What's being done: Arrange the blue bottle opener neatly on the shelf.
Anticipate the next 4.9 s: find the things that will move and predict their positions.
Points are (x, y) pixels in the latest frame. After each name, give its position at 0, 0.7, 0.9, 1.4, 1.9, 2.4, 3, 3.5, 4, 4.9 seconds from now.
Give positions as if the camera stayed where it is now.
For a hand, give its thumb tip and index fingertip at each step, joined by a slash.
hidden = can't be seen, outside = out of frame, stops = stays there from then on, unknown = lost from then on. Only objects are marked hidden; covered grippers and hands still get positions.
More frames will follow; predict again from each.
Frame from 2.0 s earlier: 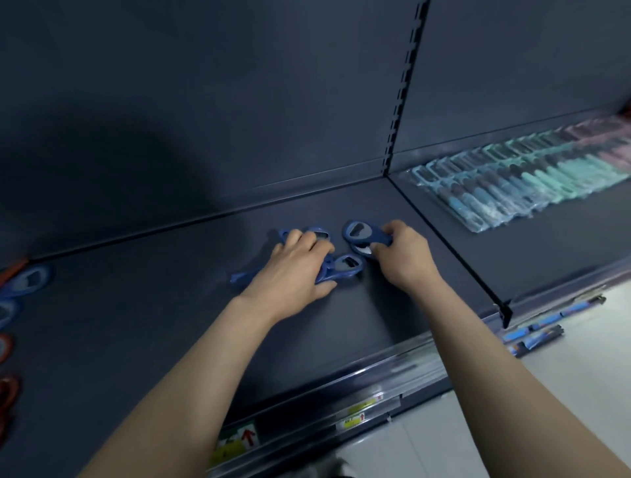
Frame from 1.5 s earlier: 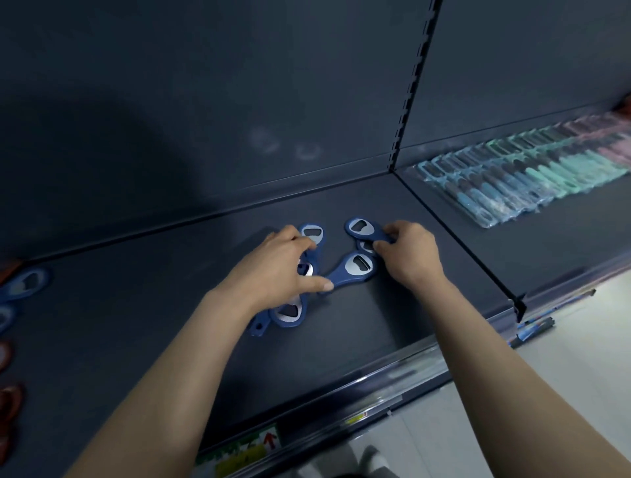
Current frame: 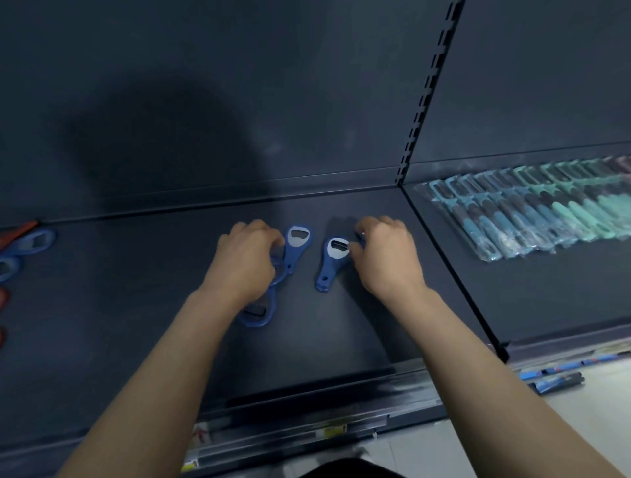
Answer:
blue bottle opener stack: hidden (380, 246) (380, 246) (380, 246) (374, 235) (377, 237) (376, 214) (361, 197) stops
blue bottle opener: (333, 259) (333, 259) (333, 259) (333, 259) (349, 255) (360, 257) hidden hidden hidden hidden
blue bottle opener: (295, 246) (276, 240) (270, 239) (303, 222) (373, 233) (375, 233) hidden hidden hidden hidden
blue bottle opener: (276, 268) (235, 287) (233, 283) (259, 240) (333, 244) (339, 244) (342, 218) (334, 197) stops
left hand: (258, 253)/(281, 236) (225, 289)/(220, 284) (213, 299)/(214, 278) (250, 256)/(241, 250) (336, 251)/(320, 254) (325, 265)/(321, 274) (347, 246)/(338, 222) (343, 228)/(344, 211) (342, 223)/(337, 202) (345, 224)/(343, 207)
right hand: (359, 239)/(361, 231) (285, 248)/(294, 228) (291, 248)/(287, 228) (321, 235)/(327, 237) (389, 247)/(398, 250) (399, 255)/(404, 259) (396, 237)/(398, 238) (368, 218)/(370, 216) (362, 219)/(364, 202) (366, 216)/(371, 199)

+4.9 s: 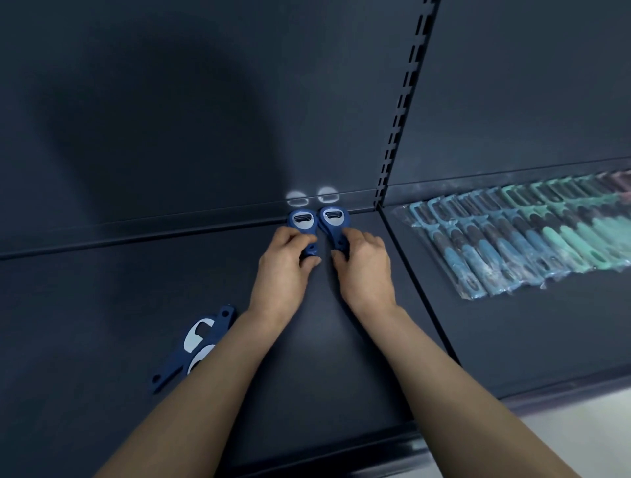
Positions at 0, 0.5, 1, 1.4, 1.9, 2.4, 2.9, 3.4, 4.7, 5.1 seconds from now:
blue bottle opener: (205, 351) (205, 351) (205, 351) (198, 339) (205, 299) (210, 296) (229, 290) (246, 285) stops
blue bottle opener: (185, 348) (185, 348) (187, 336) (188, 327) (207, 321) hidden hidden hidden hidden hidden
left hand: (316, 256)/(314, 237) (314, 256)/(312, 237) (225, 292)/(210, 276) (186, 380)/(180, 338) (182, 339)/(178, 308) (140, 317)/(152, 296) (123, 316)/(139, 294) outside outside outside
right hand: (338, 247)/(345, 226) (344, 250)/(347, 226) (235, 307)/(261, 300) (223, 320)/(205, 290) (219, 312)/(240, 314) (222, 315)/(233, 312) (177, 303)/(195, 278) outside outside outside

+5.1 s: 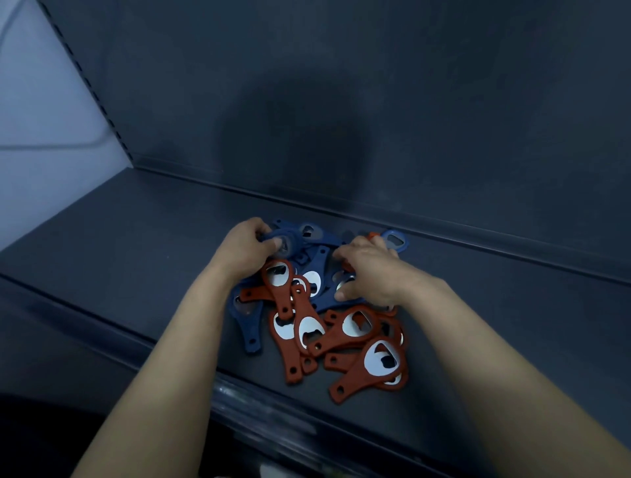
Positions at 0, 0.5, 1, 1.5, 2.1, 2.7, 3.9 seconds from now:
bunch of blue bottle openers: (281, 242) (294, 245) (329, 228) (354, 259) (357, 261) (566, 345) outside
blue bottle opener pair: (343, 279) (354, 277) (402, 251) (405, 272) (425, 288) (608, 373) outside
red bottle opener: (371, 238) (370, 236) (374, 267) stops
left hand: (280, 238)/(273, 239) (307, 242)/(290, 231) (329, 210)/(318, 225) (365, 275)/(343, 240) (351, 269)/(333, 261) (528, 333)/(507, 325) outside
right hand: (330, 292)/(330, 253) (342, 294)/(347, 267) (397, 252)/(395, 244) (386, 295)/(417, 260) (415, 288)/(426, 289) (600, 357)/(619, 372) outside

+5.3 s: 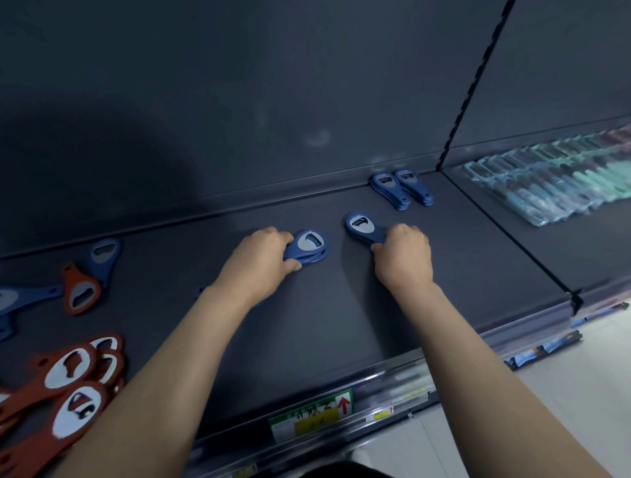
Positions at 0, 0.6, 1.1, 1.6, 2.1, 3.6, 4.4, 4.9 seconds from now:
blue bottle opener: (365, 229) (369, 216) (370, 203) (365, 192) (366, 191) (364, 196) stops
bunch of blue bottle openers: (307, 247) (312, 229) (328, 220) (332, 201) (336, 195) (340, 199) stops
blue bottle opener: (15, 298) (15, 298) (15, 298) (15, 298) (15, 298) (15, 298) outside (3, 296)
left hand: (300, 259)/(292, 246) (305, 244)/(294, 243) (339, 250)/(327, 213) (348, 229)/(348, 209) (352, 219)/(349, 204) (16, 326)/(17, 312) outside outside
right hand: (376, 242)/(388, 243) (387, 236)/(395, 242) (385, 222)/(395, 228) (382, 207)/(389, 213) (381, 206)/(391, 212) (145, 268)/(148, 247) outside outside/(12, 285)

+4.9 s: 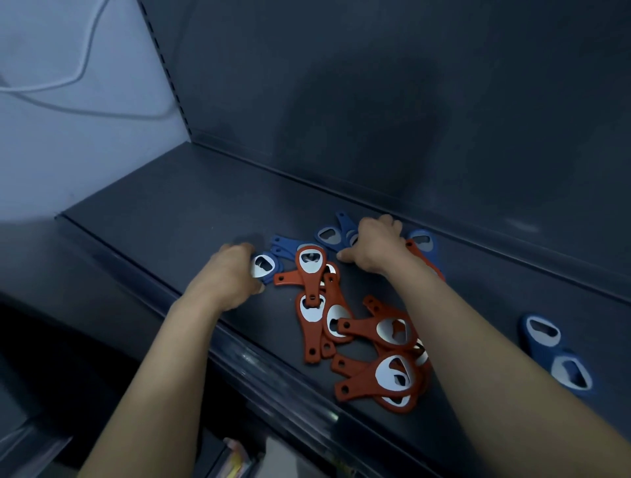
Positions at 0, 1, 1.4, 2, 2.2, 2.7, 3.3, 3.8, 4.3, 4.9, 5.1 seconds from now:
bunch of blue bottle openers: (263, 266) (313, 239) (323, 219) (376, 236) (388, 239) (409, 239) (416, 246) (414, 246) (461, 235) (588, 367) (603, 375)
blue bottle opener: (351, 233) (444, 232) (448, 240) (433, 247) (461, 254) (552, 296) (506, 293) (516, 293) (535, 299) outside outside
blue bottle opener: (330, 237) (330, 237) (330, 237) (387, 264) (398, 262) (426, 265) (457, 269) stops
left hand: (262, 285)/(255, 261) (306, 255)/(302, 234) (314, 232)/(308, 218) (365, 258)/(368, 236) (380, 260)/(383, 237) (390, 254)/(397, 236) (404, 266)/(401, 240) (406, 271)/(391, 251) (453, 261)/(445, 243) (581, 400)/(550, 361) (598, 406)/(563, 370)
right hand: (337, 251)/(361, 229) (423, 240)/(450, 233) (425, 245)/(458, 241) (421, 268)/(436, 249) (444, 273)/(464, 253) (526, 310)/(557, 292) (472, 292)/(527, 279) (515, 314)/(523, 301) (536, 319)/(545, 305) outside outside

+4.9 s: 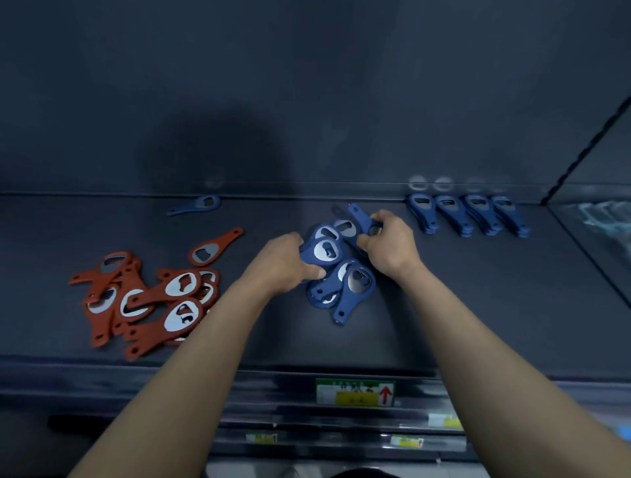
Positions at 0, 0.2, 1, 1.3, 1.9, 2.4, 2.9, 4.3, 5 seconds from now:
blue bottle opener: (364, 219) (367, 219) (312, 212) (319, 208) (385, 255) (446, 272) (432, 261) (549, 272) (553, 261)
blue bottle opener: (197, 205) (197, 205) (199, 204) (210, 205) (328, 240) (418, 277) (383, 290) (527, 281) (556, 267)
left hand: (323, 271)/(305, 255) (331, 270)/(316, 258) (197, 213)/(192, 206) (211, 216)/(200, 213) (327, 245)/(323, 240) (387, 283)/(379, 269) (349, 296)/(343, 286) (488, 283)/(464, 282) (525, 271)/(498, 261)
right hand: (359, 235)/(364, 225) (362, 234)/(366, 224) (299, 218)/(318, 210) (307, 208)/(320, 220) (397, 229)/(403, 225) (463, 278)/(468, 265) (453, 274)/(456, 288) (545, 292)/(582, 302) (560, 282)/(574, 287)

